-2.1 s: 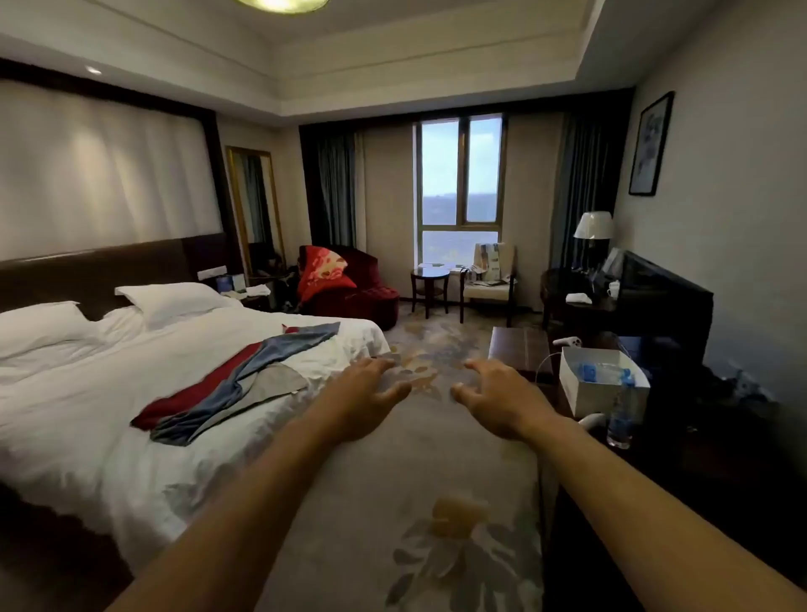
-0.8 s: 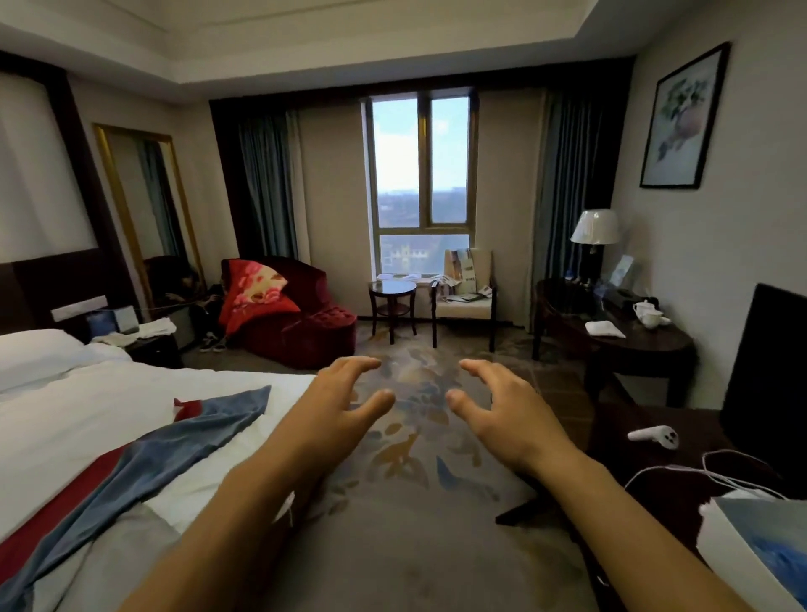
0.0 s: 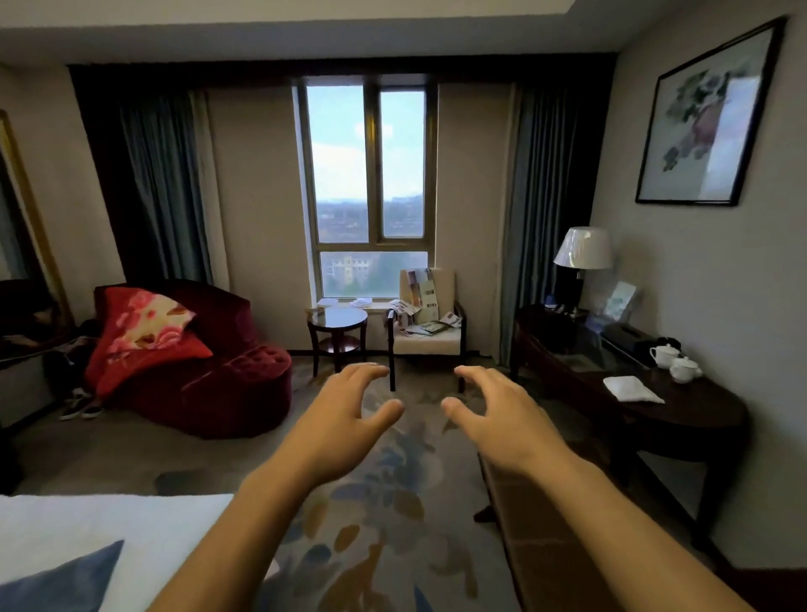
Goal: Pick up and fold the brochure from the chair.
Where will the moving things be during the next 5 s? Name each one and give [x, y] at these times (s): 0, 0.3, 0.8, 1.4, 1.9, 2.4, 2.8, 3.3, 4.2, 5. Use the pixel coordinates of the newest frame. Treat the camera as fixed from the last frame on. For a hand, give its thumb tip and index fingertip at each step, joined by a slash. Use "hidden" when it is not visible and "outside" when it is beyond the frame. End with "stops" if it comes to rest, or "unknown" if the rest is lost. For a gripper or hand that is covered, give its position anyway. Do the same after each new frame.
red-edged white and yellow leaflet: [403, 308] [403, 308] [403, 308] [403, 308] [403, 308] [403, 308] [403, 308] [403, 308] [405, 305] [420, 290]
left hand: [399, 400]/[390, 362] [405, 321]/[399, 305] [390, 276]/[384, 269] [397, 257]/[394, 251] [404, 250]/[402, 247] [408, 257]/[407, 256] [412, 267]/[411, 267] [403, 284]/[400, 285] [404, 303]/[394, 303] [411, 289]/[411, 296]
right hand: [440, 396]/[451, 361] [431, 318]/[440, 303] [411, 277]/[417, 270] [413, 262]/[420, 258] [419, 254]/[423, 252] [418, 255]/[421, 254] [420, 263]/[421, 264] [415, 287]/[417, 289] [406, 306]/[411, 312] [420, 292]/[419, 293]

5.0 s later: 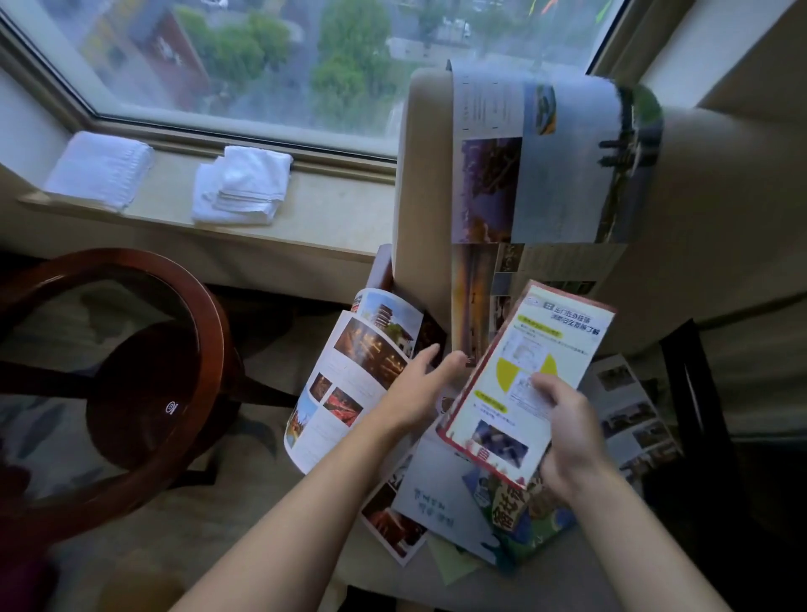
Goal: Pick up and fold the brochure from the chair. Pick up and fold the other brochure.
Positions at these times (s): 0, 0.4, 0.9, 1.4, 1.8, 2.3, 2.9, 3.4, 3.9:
red-edged white and yellow leaflet: [527, 382] [520, 391] [507, 434] [479, 491] [484, 492] [588, 597] [594, 573] [594, 573] [591, 563]
long landscape photo brochure: [542, 227] [542, 227] [542, 227] [542, 227] [542, 227] [542, 227] [542, 227] [505, 392] [527, 377]
left hand: [464, 351]/[454, 347] [492, 358]/[518, 380] [477, 403]/[482, 407] [470, 492]/[458, 462] [466, 475]/[470, 473] [497, 510]/[497, 506] [498, 435]/[488, 415] [480, 419]/[483, 390] [487, 393]/[489, 388]
right hand: [526, 373]/[510, 363] [510, 394]/[495, 387] [521, 432]/[527, 419] [489, 498]/[491, 492] [495, 504]/[497, 496] outside [597, 469]/[621, 463] [620, 601]/[619, 577] [605, 538]/[602, 531]

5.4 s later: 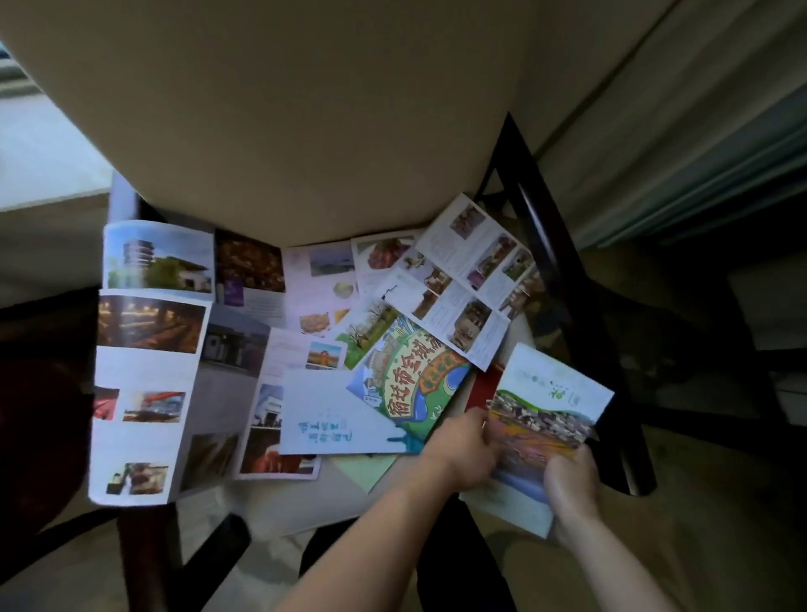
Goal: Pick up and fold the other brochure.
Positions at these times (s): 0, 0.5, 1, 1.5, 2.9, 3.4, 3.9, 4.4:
long landscape photo brochure: [536, 438] [519, 418] [520, 430] [515, 456] stops
peach-green blossom brochure: [456, 280] [456, 280] [456, 280] [456, 281] outside hidden outside outside
left hand: [500, 439]/[492, 429] [477, 442]/[483, 403] [481, 441]/[484, 401] [457, 387]/[452, 378] outside unknown
right hand: [551, 467]/[557, 447] [499, 434]/[527, 428] [485, 450]/[512, 409] [449, 357]/[479, 304] unknown

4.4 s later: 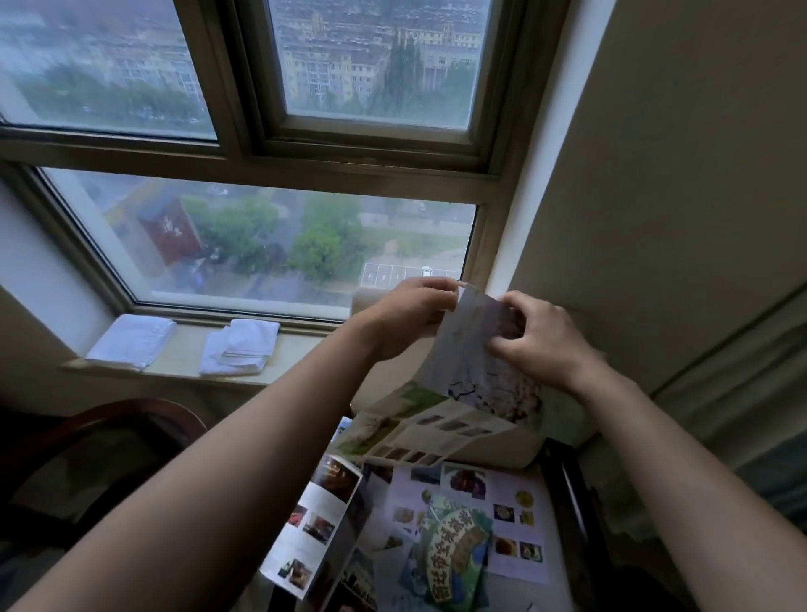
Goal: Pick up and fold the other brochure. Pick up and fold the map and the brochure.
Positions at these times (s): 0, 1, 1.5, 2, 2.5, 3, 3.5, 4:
peach-green blossom brochure: [460, 379] [446, 434] [504, 405] [497, 408] [505, 471] outside outside outside
left hand: [460, 307]/[475, 302] [476, 336]/[461, 366] [453, 332]/[420, 336] [512, 404]/[518, 397] [486, 438]/[478, 382] [518, 583]/[519, 523] outside/[521, 606] outside/[518, 573]
right hand: [486, 340]/[483, 314] [488, 388]/[484, 381] [528, 368]/[518, 357] [482, 373]/[480, 375] [534, 453]/[577, 407] outside/[570, 578] outside outside

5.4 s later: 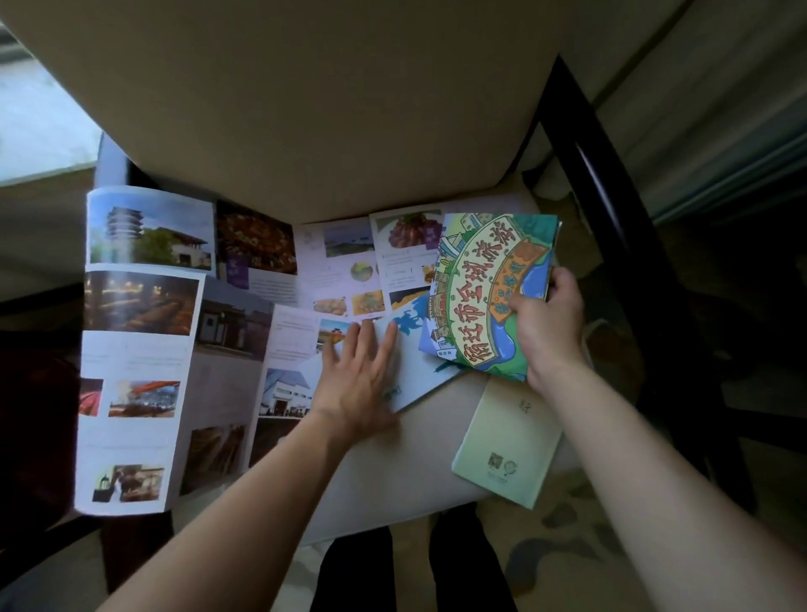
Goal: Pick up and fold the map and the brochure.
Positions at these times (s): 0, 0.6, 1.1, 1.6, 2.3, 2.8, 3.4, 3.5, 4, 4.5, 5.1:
green cartoon tourist map: [492, 293] [479, 210] outside outside hidden outside [585, 273] [605, 357] [607, 405] [617, 403] [565, 441]
white brochure with teal skyline: [403, 360] [391, 344] [370, 277] [367, 253] [395, 283] [415, 134] [449, 333] [488, 379] [532, 409] [532, 414] [513, 424]
left hand: [404, 411]/[393, 318] [352, 382]/[412, 317] [303, 329]/[396, 233] [255, 328]/[398, 199] [251, 273]/[440, 204] [291, 131]/[196, 8] [411, 309]/[393, 255] [456, 357]/[449, 313] [504, 410]/[489, 389] [519, 420]/[511, 366] [399, 317]/[370, 267]
right hand: [511, 298]/[525, 276] [516, 219]/[524, 178] [665, 55]/outside outside [599, 35]/outside [543, 115]/[500, 65] [501, 333]/[551, 269] [530, 387]/[580, 338] [545, 436]/[596, 405] [540, 431]/[562, 389] [488, 292]/[530, 257]

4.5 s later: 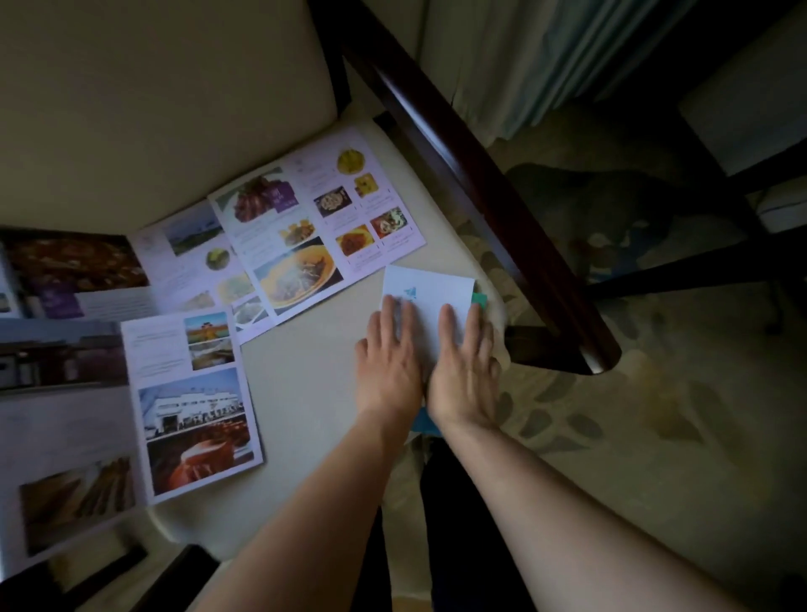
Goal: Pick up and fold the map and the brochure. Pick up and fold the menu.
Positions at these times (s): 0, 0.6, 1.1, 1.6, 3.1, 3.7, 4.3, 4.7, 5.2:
green cartoon tourist map: [479, 300] [427, 356] [427, 356] [427, 356] hidden hidden hidden hidden hidden
white brochure with teal skyline: [426, 341] [407, 358] [407, 358] [407, 358] hidden hidden hidden hidden hidden
pink fold-out food menu: [246, 246] [246, 246] [242, 242] [140, 148] hidden hidden hidden hidden hidden
left hand: [418, 351]/[399, 302] [267, 292]/[220, 251] [284, 297]/[234, 248] [117, 64]/outside unknown
right hand: [444, 355]/[453, 306] [352, 236]/[383, 186] [339, 167]/[327, 152] outside unknown

